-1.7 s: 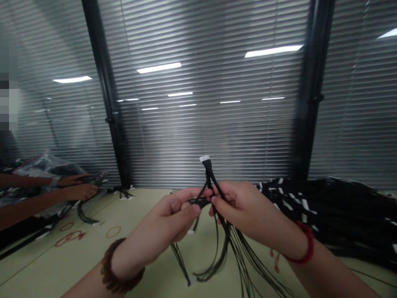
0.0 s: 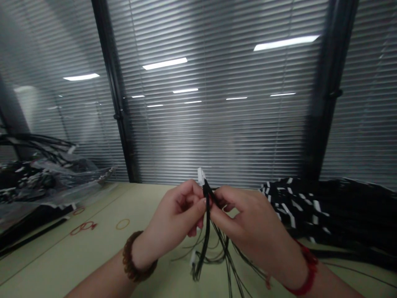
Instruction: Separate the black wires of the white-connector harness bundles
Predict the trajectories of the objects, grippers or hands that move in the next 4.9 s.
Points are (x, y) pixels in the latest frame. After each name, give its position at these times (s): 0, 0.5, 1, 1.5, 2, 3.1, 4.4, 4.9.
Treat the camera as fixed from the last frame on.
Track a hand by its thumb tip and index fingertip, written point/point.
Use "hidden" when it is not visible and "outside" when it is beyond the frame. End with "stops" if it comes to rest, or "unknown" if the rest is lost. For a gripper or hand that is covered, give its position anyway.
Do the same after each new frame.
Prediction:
black wire harness with white connectors: (211, 219) (219, 215) (230, 202) (220, 206) (212, 216) (233, 212) (229, 219) (251, 190)
single loose black wire: hidden hidden hidden hidden hidden (132, 193) (120, 197) (120, 197)
left hand: (212, 201)/(205, 205) (204, 191)/(202, 203) (216, 223)/(218, 214) (212, 198)/(202, 200) (212, 202)/(207, 198) (149, 171)/(152, 169) (200, 195)/(203, 187) (217, 264)/(223, 249)
right hand: (211, 204)/(216, 214) (223, 193)/(224, 202) (222, 177)/(226, 183) (215, 188)/(217, 193) (206, 204)/(207, 207) (222, 174)/(218, 184) (226, 195)/(227, 195) (267, 161)/(282, 171)

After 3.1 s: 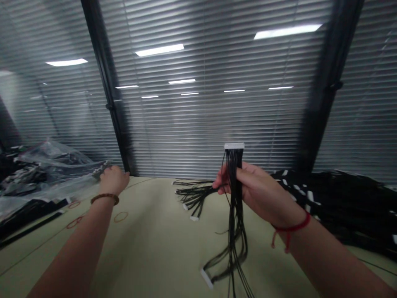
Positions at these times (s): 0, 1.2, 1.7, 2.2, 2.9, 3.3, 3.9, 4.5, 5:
black wire harness with white connectors: (235, 203) (231, 210) (253, 181) (297, 177) (181, 192) (172, 199) (172, 205) (196, 223) (218, 207)
single loose black wire: (129, 186) (120, 190) stops
left hand: (146, 163)/(150, 162) (202, 186)/(205, 178) (219, 253)/(224, 238) (206, 192)/(206, 195) (145, 178)/(161, 159) (154, 150)/(162, 158) (153, 143)/(175, 162) (207, 194)/(208, 207) (196, 213)/(200, 218)
right hand: (224, 166)/(220, 175) (229, 186)/(230, 186) (271, 151)/(286, 162) (308, 146)/(320, 143) (202, 189)/(201, 191) (218, 206)/(205, 197) (223, 202)/(223, 203) (204, 206)/(202, 199) (224, 177)/(232, 188)

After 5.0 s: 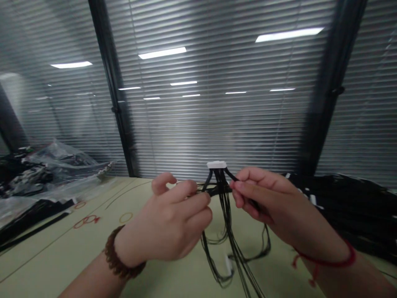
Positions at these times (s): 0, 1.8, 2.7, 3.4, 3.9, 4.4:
black wire harness with white connectors: (225, 211) (191, 224) (224, 237) (230, 192) (252, 265) (242, 267)
left hand: (203, 216)/(206, 220) (186, 170)/(178, 186) (235, 218)/(227, 233) (231, 224)/(227, 236) unknown

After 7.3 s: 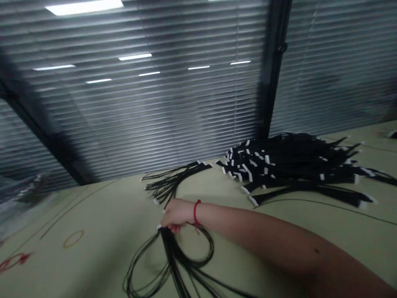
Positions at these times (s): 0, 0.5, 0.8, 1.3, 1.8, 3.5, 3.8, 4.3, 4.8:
black wire harness with white connectors: (172, 257) (182, 226) (188, 214) (182, 219) (184, 218) hidden hidden (204, 223) (205, 236)
right hand: (154, 221)/(157, 224) (167, 192)/(175, 197) (177, 183)/(184, 187) (168, 201)/(179, 205) (171, 203)/(171, 201) outside (87, 255)/(123, 263) unknown

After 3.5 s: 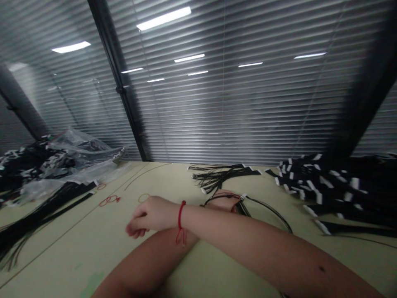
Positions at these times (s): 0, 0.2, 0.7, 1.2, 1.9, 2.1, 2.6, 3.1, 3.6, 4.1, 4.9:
black wire harness with white connectors: hidden hidden (253, 224) (255, 237) (249, 234) (249, 237) (247, 231) (248, 234) stops
right hand: (122, 236)/(131, 238) (189, 209)/(205, 226) unknown

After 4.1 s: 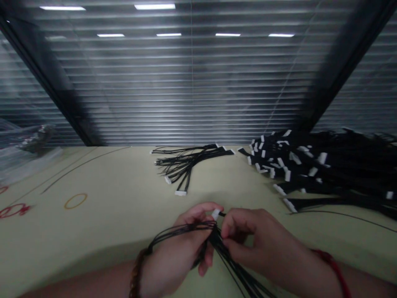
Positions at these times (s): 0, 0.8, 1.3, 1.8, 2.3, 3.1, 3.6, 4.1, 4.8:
black wire harness with white connectors: (217, 243) (217, 240) (220, 239) (218, 239) (217, 242) (218, 236) (219, 244) (220, 246) (222, 250)
left hand: (216, 220)/(220, 212) (216, 220)/(220, 210) (217, 216)/(220, 207) (215, 218)/(217, 208) (216, 224)/(218, 212) (209, 214)/(211, 203) (214, 215)/(220, 213) (218, 218)/(224, 218) (227, 221)/(224, 220)
right hand: (229, 242)/(225, 246) (231, 254)/(223, 257) unknown

